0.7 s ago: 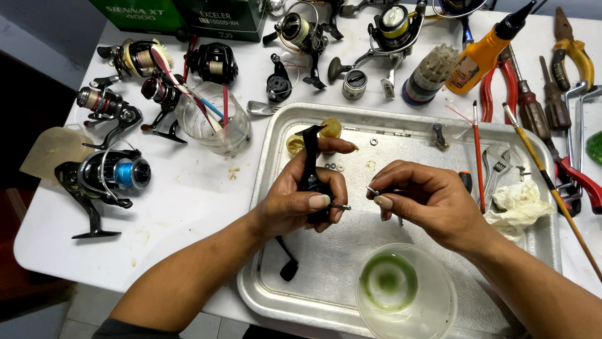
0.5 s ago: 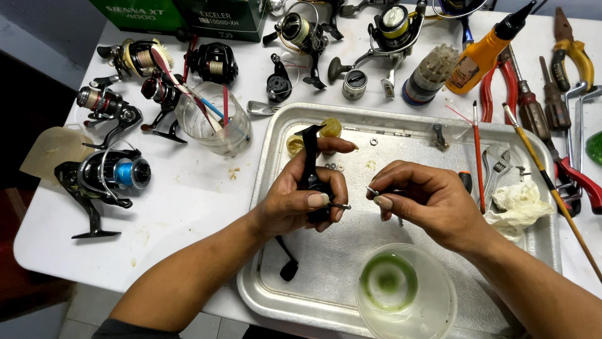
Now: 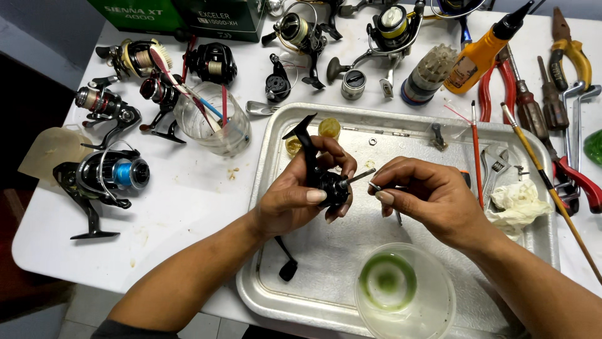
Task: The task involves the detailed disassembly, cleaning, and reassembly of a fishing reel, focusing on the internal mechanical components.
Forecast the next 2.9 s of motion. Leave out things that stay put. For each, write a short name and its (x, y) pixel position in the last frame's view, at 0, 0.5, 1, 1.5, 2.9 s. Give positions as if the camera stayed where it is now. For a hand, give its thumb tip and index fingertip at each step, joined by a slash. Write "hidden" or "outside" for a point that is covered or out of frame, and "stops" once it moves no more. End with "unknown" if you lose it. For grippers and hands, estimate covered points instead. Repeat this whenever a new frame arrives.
black fishing reel body with metal shaft: (325, 183) (321, 191) (321, 192) (321, 195) (333, 200)
small metal reel part: (374, 188) (374, 188) (374, 190) (368, 196) (354, 201)
left hand: (320, 193)/(337, 156) (319, 209)/(341, 156) (317, 209)/(342, 155) (312, 205)/(342, 158) (341, 199)/(358, 178)
right hand: (382, 199)/(374, 185) (382, 198)/(373, 186) (381, 199)/(373, 187) (375, 204)/(365, 195) (356, 215)/(352, 205)

